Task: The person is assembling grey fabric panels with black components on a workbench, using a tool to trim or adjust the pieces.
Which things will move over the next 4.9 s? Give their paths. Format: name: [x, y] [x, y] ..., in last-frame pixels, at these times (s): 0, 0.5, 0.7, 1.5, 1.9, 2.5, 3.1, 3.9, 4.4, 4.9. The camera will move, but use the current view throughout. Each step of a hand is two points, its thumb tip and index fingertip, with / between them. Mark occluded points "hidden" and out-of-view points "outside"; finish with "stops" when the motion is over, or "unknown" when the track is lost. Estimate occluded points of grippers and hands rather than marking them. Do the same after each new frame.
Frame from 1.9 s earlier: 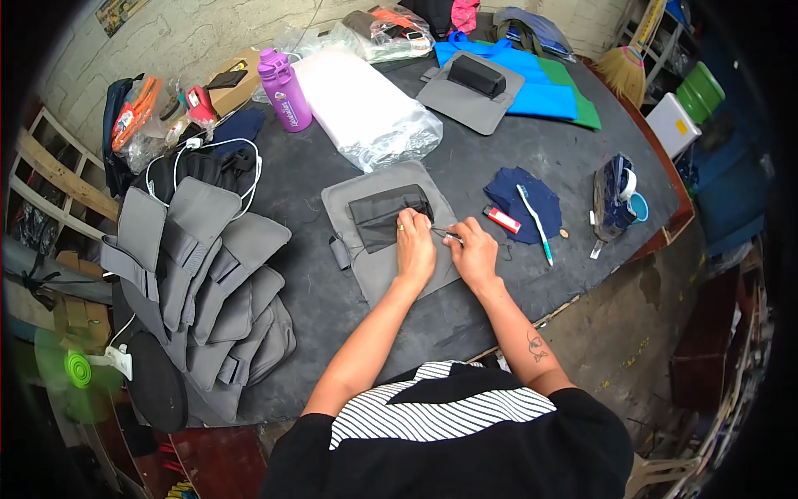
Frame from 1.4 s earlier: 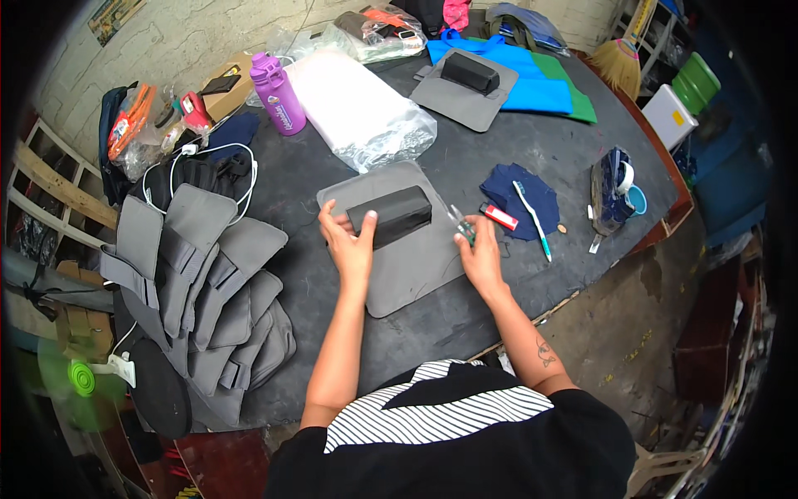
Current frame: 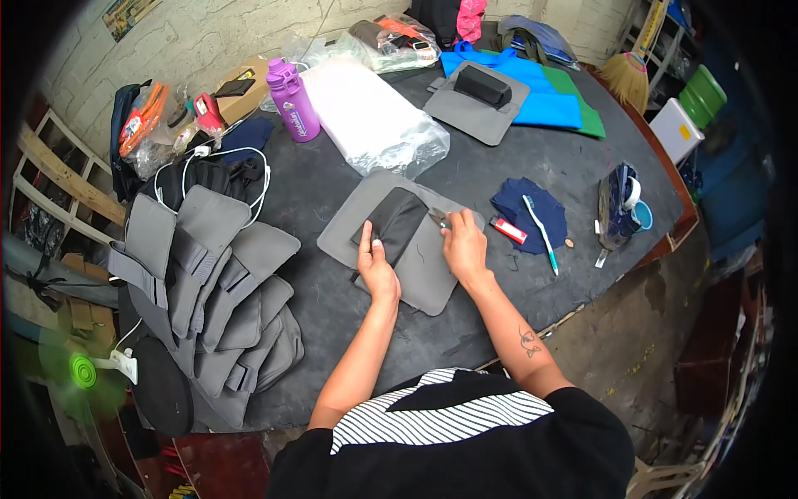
grey fabric panel with black pouch: [397, 241] [388, 228] [400, 214] [384, 208] [383, 207] [390, 256] [390, 257] [392, 247] [399, 244] [399, 244]
green thread snips: [441, 222] [494, 268] [494, 268] [494, 268] [494, 268] hidden hidden [455, 224] [447, 224] [445, 216]
red lighter: [509, 231] [502, 226] [503, 219] [446, 202] [444, 201] [484, 224] [507, 233] stops
left hand: [378, 240]/[367, 221] [361, 226]/[357, 205] [357, 218]/[351, 198] [363, 231]/[354, 204] [361, 232]/[353, 205] [372, 242]/[353, 212] [378, 253]/[340, 233] [387, 251]/[354, 235] [395, 250]/[367, 234] [396, 249]/[368, 235]
right hand: [448, 230]/[449, 217] [492, 233]/[503, 223] [501, 223]/[509, 213] [431, 197]/[447, 195] [431, 198]/[447, 194] [468, 220]/[485, 217] [477, 256]/[477, 247] [461, 235]/[459, 224] [450, 233]/[451, 222] [447, 222]/[450, 216]

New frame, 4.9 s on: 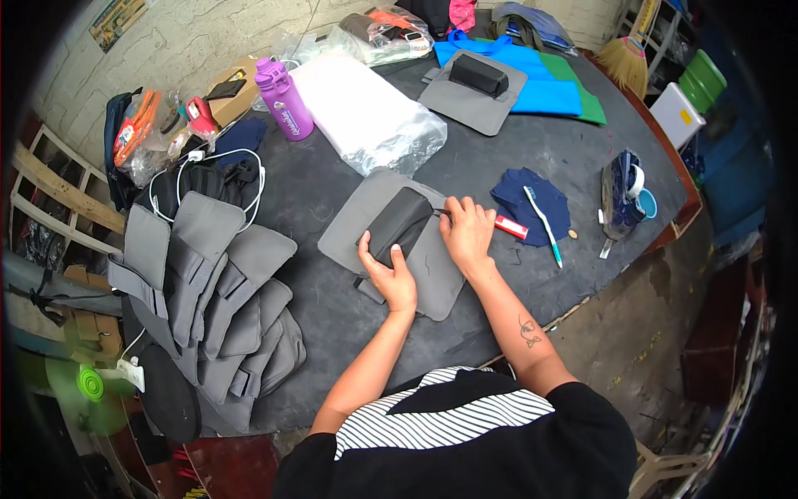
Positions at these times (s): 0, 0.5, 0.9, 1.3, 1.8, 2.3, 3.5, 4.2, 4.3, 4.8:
grey fabric panel with black pouch: [399, 241] [399, 240] [399, 241] [398, 243] [399, 243] [398, 241] [388, 247] stops
green thread snips: [444, 212] [441, 213] [454, 218] [449, 216] [449, 218] [444, 212] [452, 248] [440, 252] stops
left hand: [396, 247]/[367, 233] [398, 246]/[369, 231] [397, 245]/[367, 231] [396, 246]/[366, 232] [396, 246]/[367, 231] [398, 246]/[368, 230] [419, 249]/[419, 239] stops
right hand: [447, 217]/[451, 211] [436, 217]/[449, 209] [442, 218]/[455, 217] [440, 215]/[451, 213] [441, 218]/[455, 215] [437, 213]/[450, 209] [447, 258]/[451, 238] [444, 259]/[444, 248] stops

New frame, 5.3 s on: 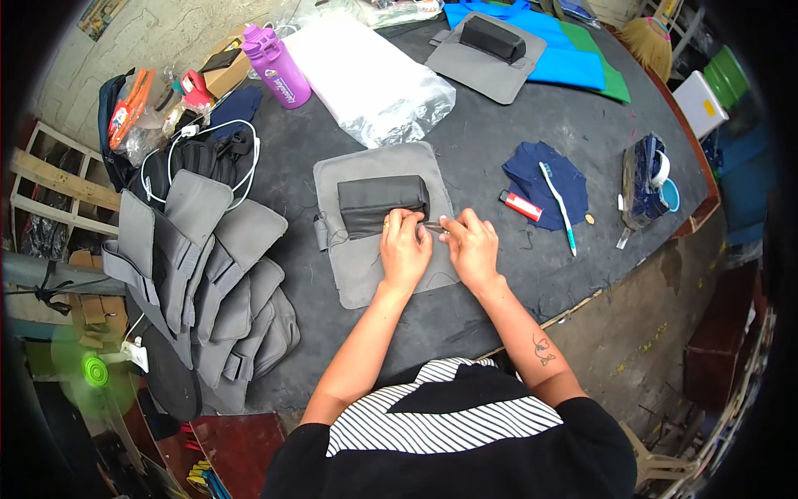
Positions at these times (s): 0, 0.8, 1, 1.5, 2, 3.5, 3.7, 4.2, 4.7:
grey fabric panel with black pouch: [385, 222] [389, 223] [401, 218] [409, 213] [409, 215] [388, 234] stops
green thread snips: [438, 228] [484, 216] [479, 218] [469, 206] [462, 206] [457, 208] [444, 215] [446, 207] [446, 208]
left hand: [420, 231]/[419, 217] [383, 236]/[367, 200] [394, 219]/[365, 194] [401, 215]/[384, 196] [401, 215]/[383, 195] [388, 236]/[361, 209] stops
right hand: [446, 234]/[444, 222] [476, 223]/[488, 201] [476, 227]/[484, 208] [473, 212]/[474, 198] [469, 212]/[466, 199] [463, 210]/[462, 202] [450, 217]/[450, 211] [452, 210]/[454, 205] [435, 211]/[453, 207]

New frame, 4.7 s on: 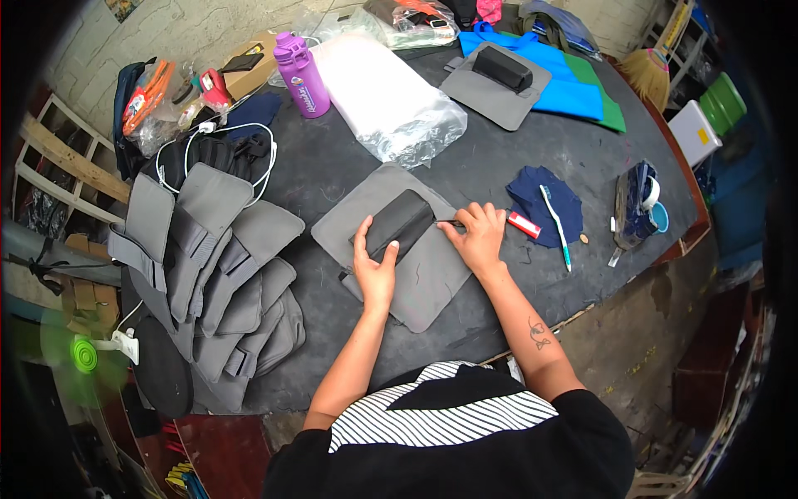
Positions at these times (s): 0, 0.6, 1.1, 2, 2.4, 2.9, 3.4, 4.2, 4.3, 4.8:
grey fabric panel with black pouch: [397, 245] [397, 245] [396, 244] [400, 213] [391, 208] [380, 198] [413, 185] [415, 247] [412, 248] [408, 253]
green thread snips: [454, 223] [452, 222] [474, 205] [502, 219] [502, 219] [502, 219] [496, 211] [490, 203] [489, 202] [447, 212]
red lighter: [524, 225] [524, 225] [524, 225] [461, 199] [458, 200] [468, 195] [482, 202] [504, 208] [506, 208] [518, 211]
left hand: [395, 243]/[371, 218] [395, 245]/[371, 218] [378, 230]/[366, 212] [362, 205]/[353, 190] [369, 206]/[356, 188] [368, 211]/[353, 185] [415, 223]/[396, 191] [399, 216]/[399, 179] [401, 216]/[399, 189] [407, 211]/[407, 210]
right hand: [442, 226]/[460, 223] [440, 224]/[458, 222] [486, 208]/[490, 196] [449, 188]/[460, 176] [444, 195]/[463, 187] [455, 187]/[465, 185] [459, 199]/[466, 198] [486, 217]/[487, 203] [495, 207]/[494, 199] [447, 217]/[455, 208]

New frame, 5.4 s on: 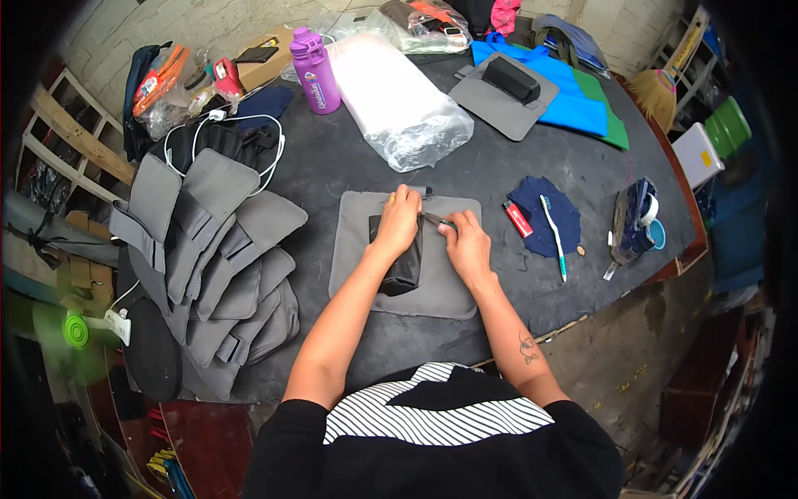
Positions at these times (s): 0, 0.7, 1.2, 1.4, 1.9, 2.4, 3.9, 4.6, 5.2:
grey fabric panel with black pouch: [407, 253] [407, 253] [407, 253] [407, 252] [420, 253] [418, 258] [445, 233] [444, 232] [442, 182]
green thread snips: [439, 221] [433, 218] [436, 217] [450, 212] [449, 198] [461, 215] [453, 189] [460, 198] [501, 196]
left hand: [413, 207]/[414, 206] [413, 209]/[414, 208] [408, 196]/[408, 198] [359, 162]/[365, 166] [421, 203]/[414, 197] [427, 200]/[422, 206] [422, 179]/[425, 187] [398, 179]/[405, 185] [369, 231]/[374, 214]
right hand: [443, 227]/[449, 222] [441, 219]/[446, 221] [441, 220]/[448, 217] [437, 230]/[456, 208] [442, 230]/[455, 191] [450, 220]/[460, 211] [452, 197]/[460, 184] [452, 234]/[469, 188] [462, 211]/[499, 175]

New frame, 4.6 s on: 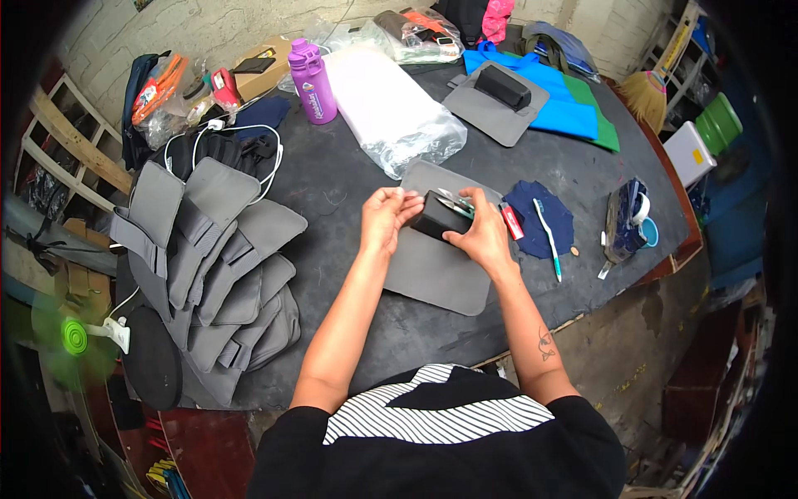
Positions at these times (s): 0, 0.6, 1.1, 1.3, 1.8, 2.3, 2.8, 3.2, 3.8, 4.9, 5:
grey fabric panel with black pouch: [441, 237] [439, 189] [438, 232] [445, 216] stops
green thread snips: [456, 205] [496, 202] [474, 211] [489, 171] [474, 217] [479, 225] [484, 227] [478, 227] [462, 226] hidden hidden
left hand: [397, 186]/[403, 192] [371, 235]/[375, 219] [426, 235]/[426, 229] [430, 220]/[426, 221] [414, 221]/[410, 224] [415, 230]/[413, 230] [440, 217]/[433, 211] [437, 220]/[431, 220] [436, 222]/[430, 224] [429, 249]/[428, 247] [447, 287]/[452, 280]
right hand: [449, 239]/[465, 194] [459, 217]/[494, 181] [469, 221]/[464, 197] [484, 180]/[485, 161] [457, 220]/[470, 214] [463, 224]/[473, 216] [476, 234]/[488, 217] [474, 229]/[481, 224] [461, 229]/[466, 224] [514, 232]/[521, 223] [535, 241]/[542, 235]

